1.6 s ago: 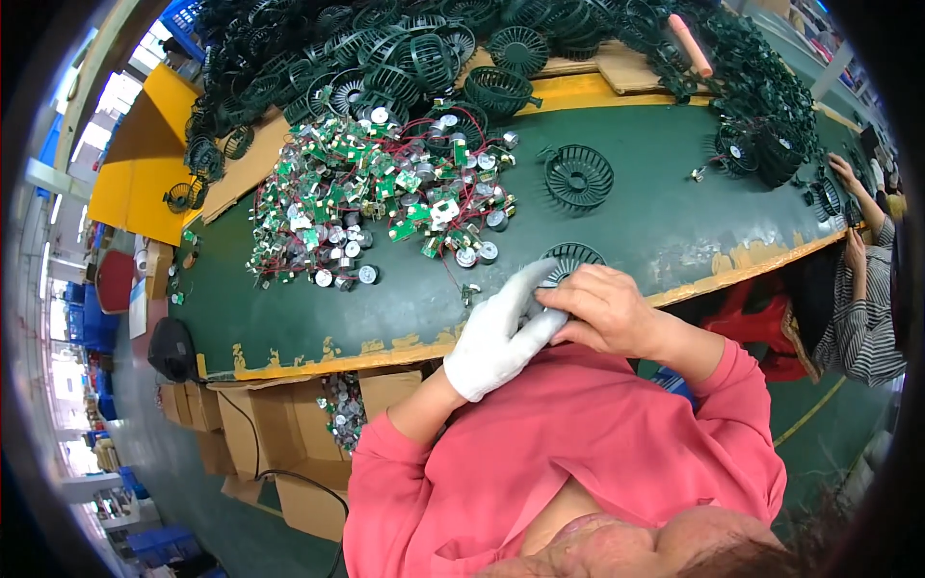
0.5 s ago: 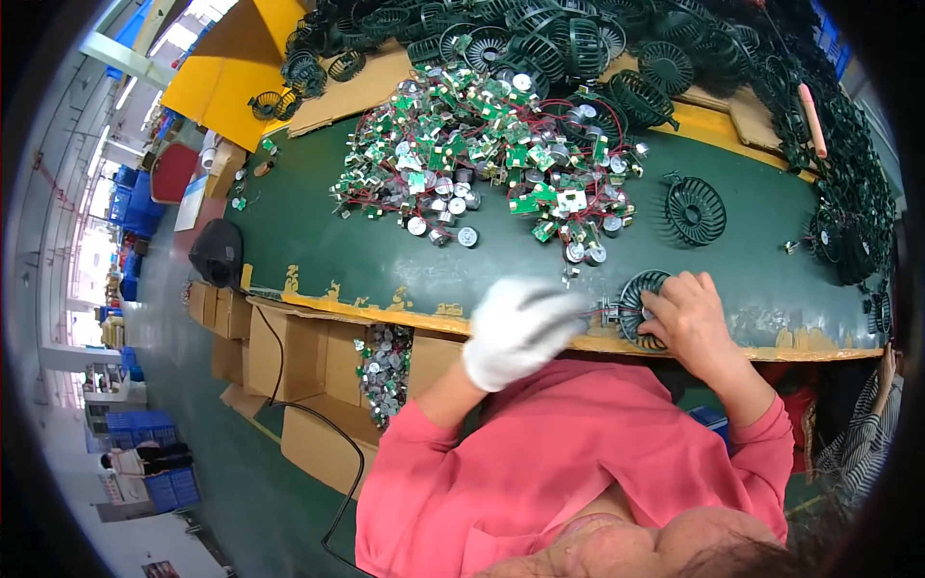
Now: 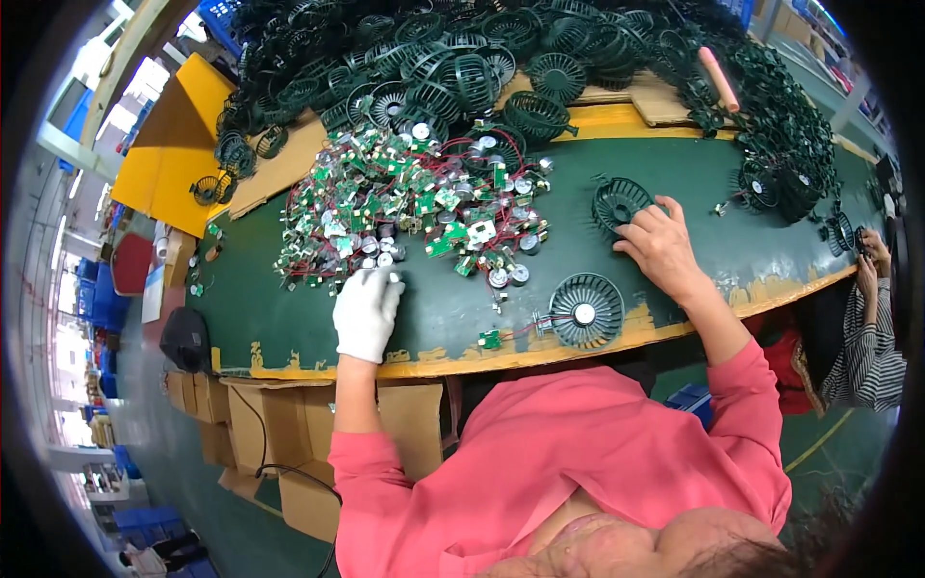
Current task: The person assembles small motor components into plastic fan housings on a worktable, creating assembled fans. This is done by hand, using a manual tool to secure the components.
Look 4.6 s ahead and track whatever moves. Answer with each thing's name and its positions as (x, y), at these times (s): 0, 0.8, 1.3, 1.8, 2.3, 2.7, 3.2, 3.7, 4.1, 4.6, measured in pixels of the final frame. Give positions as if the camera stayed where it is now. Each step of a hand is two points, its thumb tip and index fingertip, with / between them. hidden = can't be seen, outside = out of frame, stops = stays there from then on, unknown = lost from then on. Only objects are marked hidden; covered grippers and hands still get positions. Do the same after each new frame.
dark green fan housing: (623, 208) (589, 303) (589, 291) (588, 303) (589, 307) (589, 304) (588, 311) (588, 311) (588, 311) hidden
dark green fan housing: (536, 116) (536, 116) (536, 116) (536, 116) (536, 116) (536, 116) (536, 116) (548, 123) (615, 201) (586, 296)
small motor with wired circuit board: (387, 277) (298, 300) (549, 331) (594, 299) (591, 309) (590, 307) (587, 314) (587, 314) (587, 314) hidden
small motor with wired circuit board: hidden hidden hidden hidden hidden hidden hidden (383, 280) (358, 285) (543, 340)
left hand: (396, 288)/(391, 267) (289, 339)/(289, 277) (549, 333)/(543, 295) (569, 342)/(563, 279) (555, 342)/(561, 313) (549, 335)/(551, 305) (411, 271)/(401, 255) (405, 287)/(388, 269) (335, 282)/(324, 277) (529, 352)/(545, 337)
right hand: (623, 248)/(625, 231) (603, 358)/(599, 322) (561, 372)/(548, 328) (594, 312)/(589, 285) (596, 326)/(589, 301) (595, 327)/(592, 300) (631, 116)/(623, 96) (581, 146)/(579, 137) (634, 236)/(639, 219) (568, 362)/(570, 305)

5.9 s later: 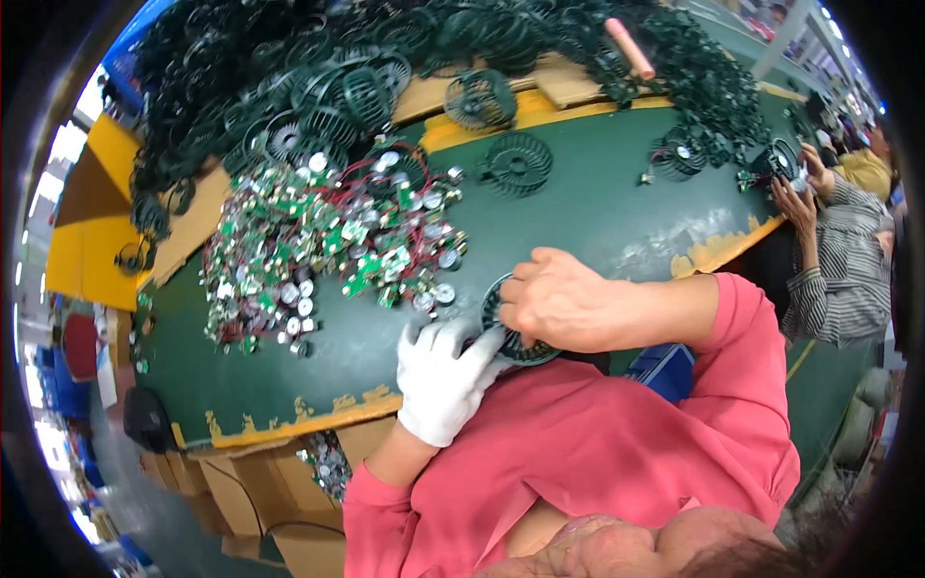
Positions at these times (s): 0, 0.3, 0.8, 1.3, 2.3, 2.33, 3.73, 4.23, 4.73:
dark green fan housing: (520, 318) (530, 313) (672, 183) (691, 126) stops
dark green fan housing: (517, 163) (517, 163) (517, 163) (517, 163) (513, 304) (513, 305) (523, 296) stops
small motor with wired circuit board: hidden hidden hidden hidden (234, 375) (233, 378) (381, 320) (531, 318) (526, 299)
left hand: (493, 364)/(498, 332) (508, 357)/(482, 305) (495, 355)/(481, 313) (385, 361)/(367, 348) (224, 377)/(224, 362) (220, 380)/(220, 364) (397, 333)/(378, 289) (534, 349)/(494, 286) (504, 334)/(502, 309)
right hand: (528, 328)/(533, 322) (531, 371)/(511, 326) (671, 211)/(672, 169) (625, 146)/(616, 116) (560, 324)/(548, 321) (560, 323)/(548, 321) (560, 323)/(548, 306) (527, 334)/(515, 305) (534, 312)/(527, 292)

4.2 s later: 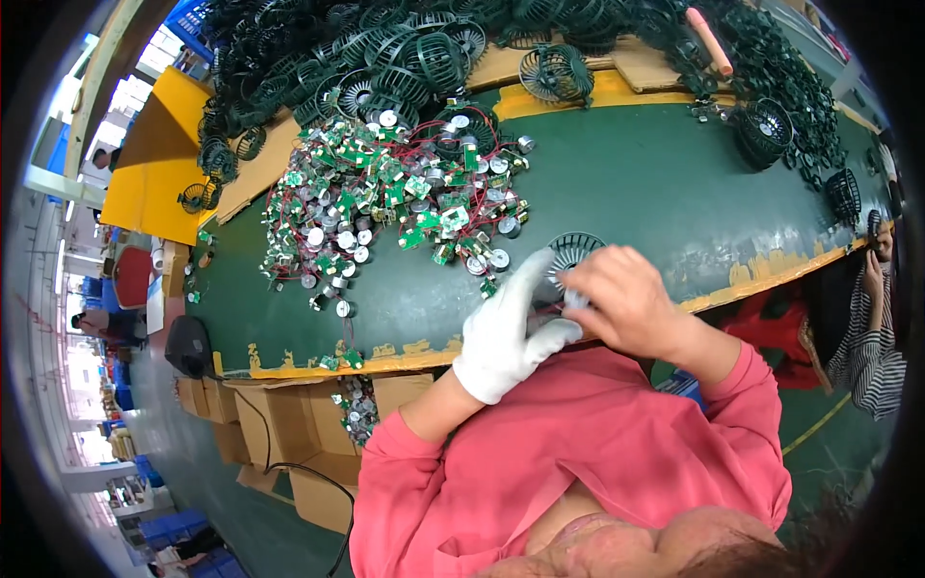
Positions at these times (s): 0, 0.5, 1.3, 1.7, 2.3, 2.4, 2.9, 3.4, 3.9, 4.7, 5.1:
dark green fan housing: (568, 74) (568, 74) (568, 74) (568, 74) (618, 83) (645, 89) (577, 256) (573, 270) (573, 270) (575, 273) (581, 272)
small motor with wired circuit board: (575, 298) (576, 280) (573, 279) (573, 279) (573, 279) (573, 279) hidden hidden hidden hidden hidden
small motor with wired circuit board: hidden hidden (444, 256) (385, 285) (420, 314) (419, 311) (433, 311) (488, 329) (584, 284) (576, 278) (577, 275)
left hand: (574, 330)/(545, 261) (549, 312)/(550, 286) (453, 275)/(463, 260) (328, 266)/(339, 264) (388, 330)/(422, 325) (385, 327)/(422, 325) (380, 335)/(423, 323) (454, 346)/(484, 342) (545, 339)/(547, 313) (548, 311)/(544, 288) (472, 267)/(462, 263)
right hand: (571, 314)/(561, 282) (584, 294)/(579, 273) (588, 290)/(569, 257) (604, 139)/(598, 116) (612, 106)/(595, 77) (628, 112)/(620, 78) (592, 311)/(623, 278) (561, 344)/(574, 291) (580, 302)/(573, 272) (584, 293)/(570, 265) (601, 201)/(591, 171)

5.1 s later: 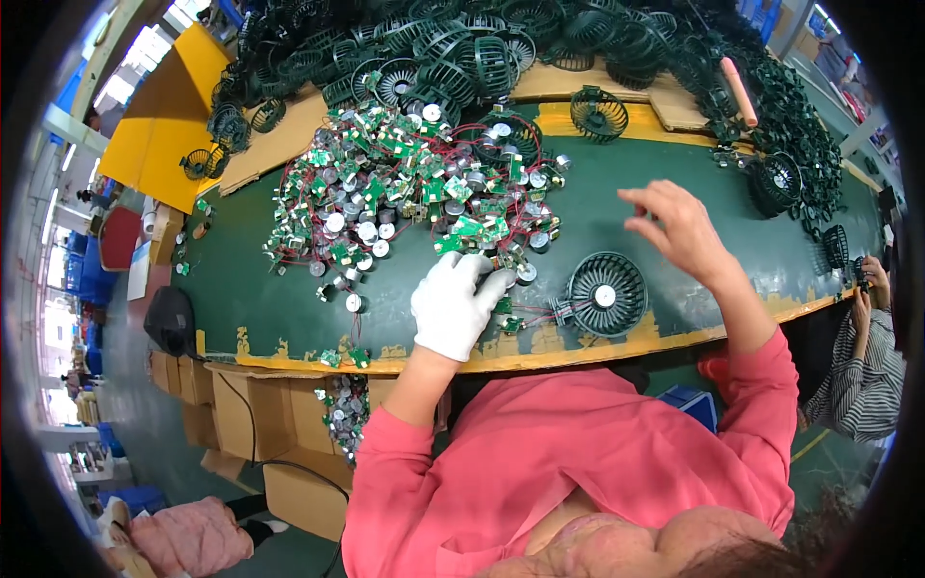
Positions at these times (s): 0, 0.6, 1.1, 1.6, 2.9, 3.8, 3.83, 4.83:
dark green fan housing: (598, 114) (597, 115) (625, 158) (654, 228) (621, 286) (614, 288) (616, 289) (592, 290)
small motor with wired circuit board: hidden (533, 216) (533, 216) (542, 196) (572, 320) (593, 292) (593, 292) hidden
left hand: (498, 276)/(488, 271) (343, 258)/(359, 263) (297, 220)/(285, 210) (549, 227)/(553, 218) (569, 327)/(580, 314) (567, 319)/(585, 282) (565, 320)/(581, 284) (550, 316)/(560, 287)
right hand: (631, 229)/(626, 200) (613, 151)/(613, 130) (607, 184)/(619, 168) (661, 260)/(652, 230) (623, 337)/(618, 303) (601, 309)/(616, 287) (595, 310)/(610, 288) (571, 304)/(582, 284)

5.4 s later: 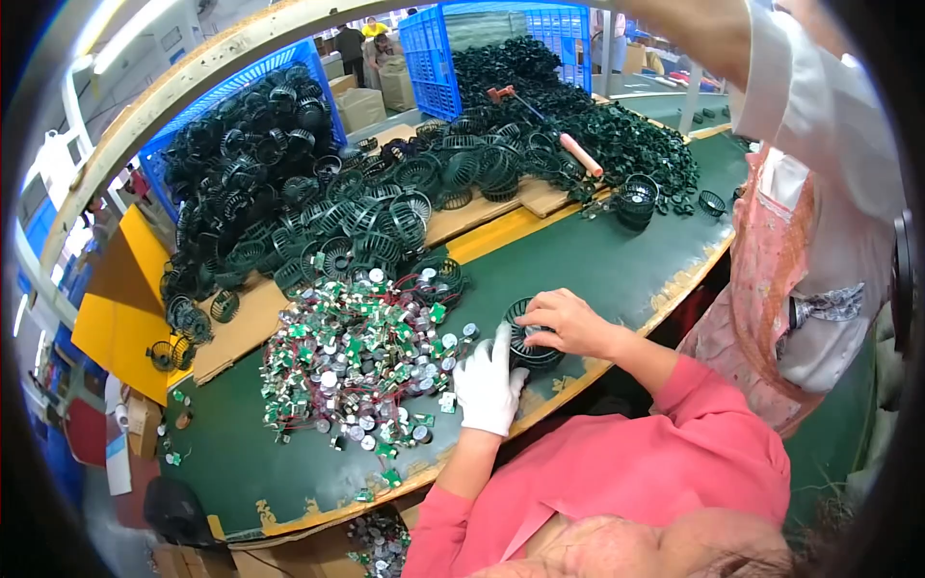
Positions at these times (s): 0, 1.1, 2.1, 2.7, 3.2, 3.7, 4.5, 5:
dark green fan housing: (535, 332) (584, 269) (594, 204) stops
dark green fan housing: hidden hidden hidden hidden (493, 256) (526, 324) (547, 341) (545, 347)
small motor with wired circuit board: (535, 329) (585, 266) (596, 197) stops
small motor with wired circuit board: hidden hidden hidden hidden (424, 298) (434, 341) (548, 341) (545, 350)
left hand: (523, 371)/(502, 327) (531, 377)/(503, 334) (486, 347)/(474, 319) (487, 346)/(478, 337) (456, 303)/(450, 292) (433, 350)/(421, 333) (546, 393)/(525, 361) (529, 392)/(525, 376)
right hand: (529, 348)/(522, 325) (579, 304)/(611, 239) (596, 245)/(600, 205) (516, 179)/(499, 164) (512, 270)/(512, 258) (547, 353)/(546, 341) (553, 364)/(540, 350) (549, 377)/(543, 365)

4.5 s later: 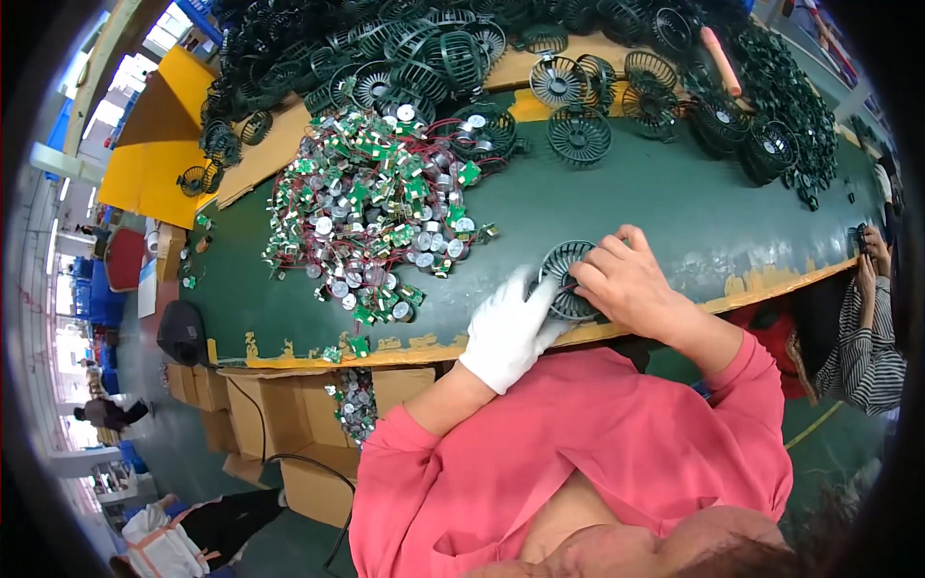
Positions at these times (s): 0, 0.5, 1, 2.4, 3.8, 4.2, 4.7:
dark green fan housing: (575, 279) (574, 279) (713, 176) hidden (736, 184) stops
dark green fan housing: (578, 134) (578, 134) (578, 134) (592, 187) (596, 257) (605, 266) (620, 270)
small motor with wired circuit board: (575, 282) (573, 283) (711, 180) hidden (739, 184) stops
small motor with wired circuit board: hidden hidden hidden (304, 2) (581, 285) (608, 272) (614, 270)
left hand: (559, 322)/(551, 275) (541, 310)/(545, 291) (493, 204)/(489, 181) (300, 22)/(327, 39) (567, 295)/(585, 257) (589, 283)/(619, 237) (583, 315)/(596, 258)
right hand: (584, 291)/(575, 270) (574, 300)/(574, 284) (694, 188)/(687, 166) (603, 214)/(594, 201) (570, 321)/(583, 282) (593, 292)/(611, 275) (613, 279)/(613, 258)

